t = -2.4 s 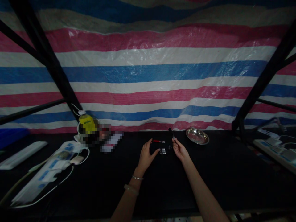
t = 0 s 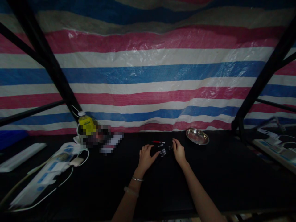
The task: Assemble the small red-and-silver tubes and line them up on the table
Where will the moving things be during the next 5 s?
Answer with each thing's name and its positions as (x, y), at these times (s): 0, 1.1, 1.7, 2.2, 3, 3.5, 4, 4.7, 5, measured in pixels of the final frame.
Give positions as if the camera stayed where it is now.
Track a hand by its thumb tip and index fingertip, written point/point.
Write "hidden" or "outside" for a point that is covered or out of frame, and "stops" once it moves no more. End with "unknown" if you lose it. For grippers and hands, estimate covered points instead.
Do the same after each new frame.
red-and-silver tube: (159, 142) (159, 142) (159, 142) (159, 142) (167, 134) (156, 142) (155, 145) (153, 144) (152, 145)
left hand: (158, 152)/(155, 147) (159, 156)/(157, 146) (158, 155)/(157, 146) (159, 157)/(155, 142) (157, 149)/(149, 138) (153, 147)/(150, 137) (152, 146)/(152, 143) (148, 146)/(149, 144) (147, 147)/(149, 145)
right hand: (173, 142)/(172, 139) (174, 146)/(171, 143) (171, 147)/(168, 144) (165, 143)/(164, 140) (169, 139)/(168, 138) (161, 145)/(160, 146) (162, 147)/(161, 147) (168, 143)/(166, 140) (171, 139)/(170, 139)

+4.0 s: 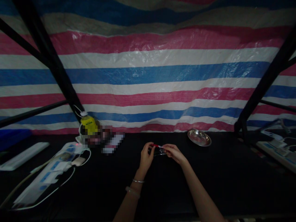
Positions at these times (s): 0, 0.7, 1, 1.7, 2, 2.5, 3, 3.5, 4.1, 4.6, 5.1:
left hand: (154, 147)/(154, 144) (150, 147)/(151, 145) (149, 148)/(150, 145) (152, 149)/(152, 146) (156, 149)/(152, 143) (160, 151)/(154, 144) (165, 156)/(158, 141) (164, 157)/(159, 144) (162, 151)/(160, 143) (162, 150)/(158, 142) (168, 159)/(165, 147)
right hand: (163, 147)/(162, 148) (169, 144)/(168, 141) (172, 140)/(171, 140) (171, 145)/(169, 146) (171, 147)/(170, 146) (170, 147)/(169, 147) (169, 148)/(170, 146) (170, 147)/(171, 147) (170, 145)/(171, 146) (174, 143)/(173, 146) (175, 150)/(174, 147)

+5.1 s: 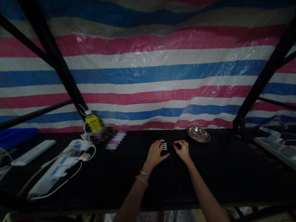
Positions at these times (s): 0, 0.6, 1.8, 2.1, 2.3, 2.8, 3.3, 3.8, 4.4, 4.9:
small clear-and-black cap: hidden (172, 145) (169, 141) (170, 144) (169, 143) (167, 143) (169, 144) (168, 145) (166, 144) (165, 144)
left hand: (168, 154)/(166, 143) (171, 151)/(174, 150) (166, 149)/(171, 142) (167, 148)/(171, 143) (167, 147)/(170, 143) (167, 147)/(168, 143) (165, 149)/(164, 146) (164, 149)/(163, 149) (163, 149)/(164, 148) (164, 148)/(165, 147)
right hand: (175, 146)/(174, 143) (175, 144)/(174, 143) (171, 145)/(168, 140) (171, 144)/(171, 142) (171, 143)/(170, 143) (168, 144)/(166, 144) (169, 144)/(168, 142) (169, 145)/(167, 144) (169, 147)/(165, 142) (167, 146)/(164, 142)

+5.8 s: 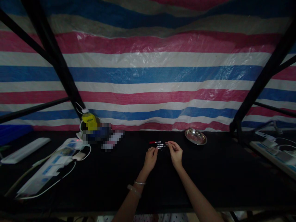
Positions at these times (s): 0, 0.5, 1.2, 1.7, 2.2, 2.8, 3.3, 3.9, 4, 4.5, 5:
small clear-and-black cap: (164, 146) (162, 150) stops
small clear-and-black cap: hidden hidden hidden hidden hidden hidden (178, 152) (173, 152) stops
left hand: (157, 147)/(159, 155) (148, 147)/(150, 153) (148, 149)/(148, 152) (148, 148)/(148, 152) (148, 148)/(148, 151) (171, 151)/(174, 144) (171, 155)/(174, 154) (172, 152)/(173, 153) (172, 153)/(174, 153) (170, 150)/(170, 151) (171, 151)/(172, 152)
right hand: (168, 143)/(168, 142) (162, 150)/(162, 149) (162, 152)/(162, 151) (163, 151)/(163, 149) (178, 154)/(179, 148) (179, 153)/(177, 151) (179, 153)/(178, 151) (176, 154)/(175, 154) stops

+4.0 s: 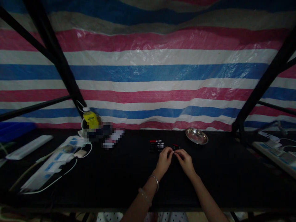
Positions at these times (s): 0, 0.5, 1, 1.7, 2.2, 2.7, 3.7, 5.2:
small clear-and-black cap: (173, 152) (172, 150) (172, 150) (173, 151) (172, 150) (167, 148) (160, 140) (162, 147)
left hand: (173, 152)/(174, 152) (170, 150)/(171, 150) (171, 150)/(172, 151) (173, 151)/(174, 152) (167, 150)/(166, 145) (153, 148)/(151, 142) (157, 148)/(159, 143) (150, 144)/(151, 148)
right hand: (176, 153)/(174, 153) (175, 154)/(174, 153) (176, 154)/(173, 152) (175, 155)/(172, 152) (174, 152)/(171, 150) (170, 149)/(166, 149) (161, 140)/(160, 137) (163, 146)/(163, 146)

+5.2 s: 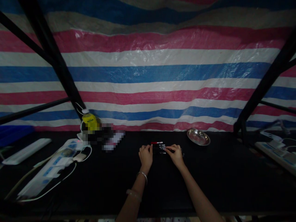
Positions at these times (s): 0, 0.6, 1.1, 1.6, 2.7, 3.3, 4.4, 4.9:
small clear-and-black cap: hidden hidden hidden (183, 159) (177, 157) (176, 157) (178, 157) (179, 156)
left hand: (152, 146)/(152, 150) (151, 147)/(151, 149) (149, 145)/(150, 146) (176, 158)/(184, 153) (177, 154)/(178, 153) (175, 151)/(175, 148) (177, 154)/(177, 153) (179, 157)/(178, 152)
right hand: (165, 148)/(165, 147) (166, 149)/(165, 148) (186, 151)/(187, 146) (184, 162)/(183, 160) (177, 161)/(176, 161) (178, 161)/(176, 160) (179, 161)/(178, 160) (181, 158)/(178, 156)

